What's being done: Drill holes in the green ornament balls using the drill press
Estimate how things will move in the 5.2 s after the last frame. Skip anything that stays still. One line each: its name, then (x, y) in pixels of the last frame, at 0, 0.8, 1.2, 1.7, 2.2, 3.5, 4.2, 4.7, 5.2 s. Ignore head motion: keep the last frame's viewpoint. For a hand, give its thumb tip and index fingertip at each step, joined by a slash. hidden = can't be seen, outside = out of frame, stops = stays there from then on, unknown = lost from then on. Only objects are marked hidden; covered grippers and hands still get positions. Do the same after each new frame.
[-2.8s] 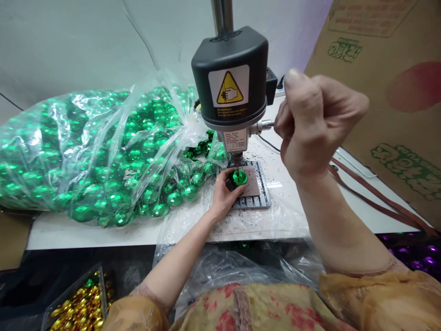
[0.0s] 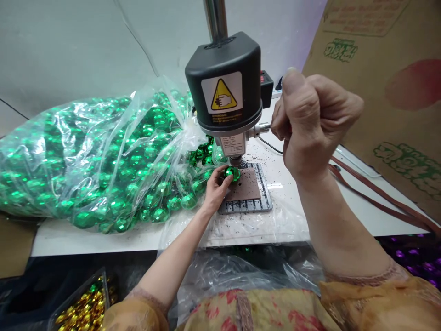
green ornament ball: (232, 175) (234, 175) (237, 174) (238, 178) (240, 180) (237, 183) hidden hidden hidden
left hand: (232, 173)/(229, 166) (236, 176)/(229, 168) (239, 177)/(232, 165) (244, 184)/(236, 170) (247, 187)/(238, 172) (244, 188)/(232, 177) (205, 160)/(204, 152) (228, 185)/(225, 171) (239, 183)/(232, 167)
right hand: (288, 68)/(283, 127) (289, 72)/(283, 130) (287, 70)/(283, 128) (289, 75)/(283, 129) (287, 107)/(281, 152) (283, 79)/(278, 136) (287, 84)/(279, 136) (290, 78)/(279, 138) (289, 83)/(279, 137)

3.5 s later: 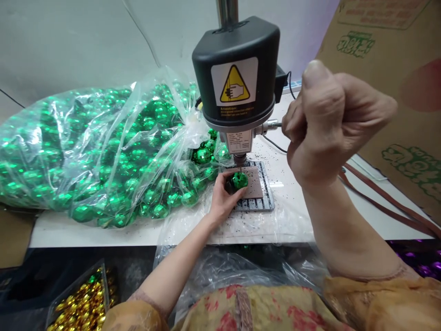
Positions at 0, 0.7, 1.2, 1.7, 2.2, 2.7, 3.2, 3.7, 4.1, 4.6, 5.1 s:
drill press feed lever: (281, 124) (280, 125) (284, 124) (287, 124) (286, 125) (284, 127) (281, 133) (280, 135) (283, 124) stops
green ornament ball: hidden hidden (233, 181) (239, 175) (243, 177) (245, 178) (244, 178) (243, 178) (240, 183) (276, 278) hidden
left hand: (246, 187)/(233, 175) (206, 157)/(205, 149) (229, 183)/(227, 168) (241, 182)/(235, 165) (244, 182)/(235, 167) (248, 185)/(239, 170) (248, 184)/(239, 171) (249, 185)/(239, 170) (246, 187)/(235, 176) (217, 171)/(221, 168) (214, 150)/(212, 139)
right hand: (305, 68)/(292, 134) (310, 74)/(293, 134) (316, 66)/(294, 136) (314, 72)/(294, 134) (316, 69)/(294, 134) (315, 101)/(295, 153) (298, 128)/(290, 164) (285, 150)/(291, 175) (306, 65)/(291, 130) (310, 67)/(291, 128) (314, 65)/(294, 129)

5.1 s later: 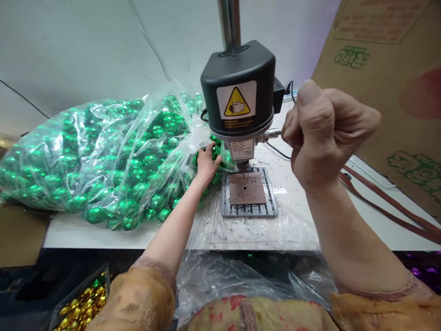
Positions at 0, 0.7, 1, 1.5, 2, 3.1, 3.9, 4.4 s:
drill press feed lever: (281, 133) (285, 134) (285, 132) (285, 132) (281, 138) (279, 145) (278, 134) (282, 132)
green ornament ball: (214, 154) (239, 182) (244, 180) (249, 183) (247, 182) (246, 184) (267, 270) hidden
left hand: (218, 156)/(217, 146) (236, 181)/(228, 169) (241, 180)/(234, 170) (251, 188)/(244, 175) (252, 189)/(243, 175) (252, 189)/(243, 175) (216, 169)/(220, 164) (216, 160)/(213, 150)
right hand: (305, 85)/(291, 138) (304, 84)/(292, 140) (303, 86)/(292, 138) (304, 82)/(295, 138) (300, 124)/(292, 163) (282, 158)/(297, 183) (296, 81)/(290, 139) (303, 83)/(290, 140)

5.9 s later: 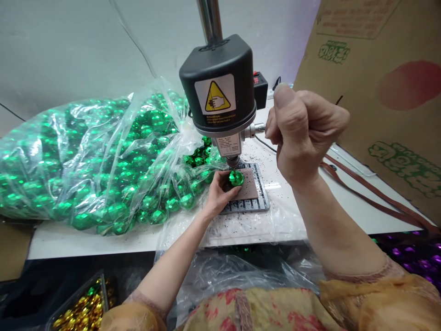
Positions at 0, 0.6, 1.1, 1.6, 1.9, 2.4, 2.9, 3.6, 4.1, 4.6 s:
drill press feed lever: (265, 130) (264, 132) (264, 136) (265, 140) (263, 130) stops
green ornament ball: (236, 178) (236, 179) (235, 180) (234, 181) (232, 193) (230, 264) hidden hidden hidden hidden
left hand: (242, 187)/(231, 174) (243, 187)/(234, 174) (243, 187)/(234, 174) (243, 187)/(233, 174) (244, 199)/(231, 187) (205, 162)/(208, 160) unknown
right hand: (278, 87)/(272, 138) (276, 118)/(276, 159) (276, 138)/(278, 169) (268, 150)/(276, 175) (272, 83)/(270, 139) (274, 88)/(270, 141) (275, 93)/(271, 142) (277, 93)/(273, 142) (273, 96)/(272, 142) (272, 89)/(271, 141)

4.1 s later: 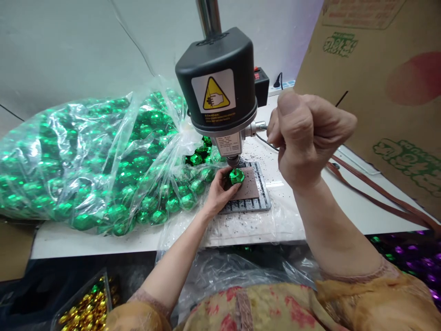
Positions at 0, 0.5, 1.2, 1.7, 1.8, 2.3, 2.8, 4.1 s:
drill press feed lever: (267, 128) (266, 128) (265, 132) (266, 135) (266, 136) (263, 130) (262, 123) (264, 115)
left hand: (241, 184)/(233, 169) (243, 185)/(234, 173) (243, 186)/(234, 173) (243, 186)/(234, 173) (243, 186)/(234, 173) (243, 186)/(232, 175) (229, 190)/(218, 181) (202, 166)/(207, 158)
right hand: (276, 93)/(274, 142) (276, 84)/(274, 141) (280, 125)/(278, 162) (278, 136)/(279, 168) (277, 140)/(280, 169) (278, 106)/(278, 155) (272, 34)/(269, 117) (267, 7)/(264, 86)

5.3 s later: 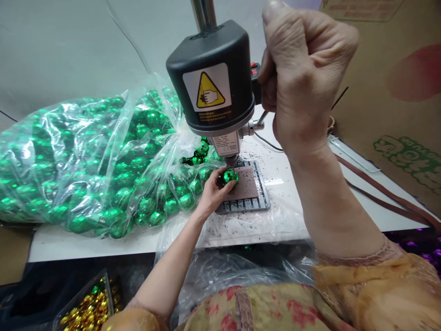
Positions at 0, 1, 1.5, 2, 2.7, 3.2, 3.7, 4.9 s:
drill press feed lever: (266, 112) (262, 130) (263, 134) (260, 129) (258, 119) (258, 118) (259, 117) (263, 117)
green ornament ball: (229, 177) (234, 179) (232, 180) (231, 179) (242, 222) (259, 273) hidden hidden
green ornament ball: hidden hidden hidden hidden hidden hidden (203, 160) (233, 178)
left hand: (235, 180)/(228, 168) (244, 183)/(234, 171) (244, 183)/(234, 170) (243, 183)/(234, 170) (235, 200)/(228, 188) (209, 162)/(211, 154) (209, 162)/(209, 153) (237, 182)/(230, 170)
right hand: outside/(266, 78) (283, 106)/(277, 155) (276, 136)/(281, 170) (280, 106)/(277, 156) (260, 24)/(266, 101) (258, 20)/(265, 102) unknown

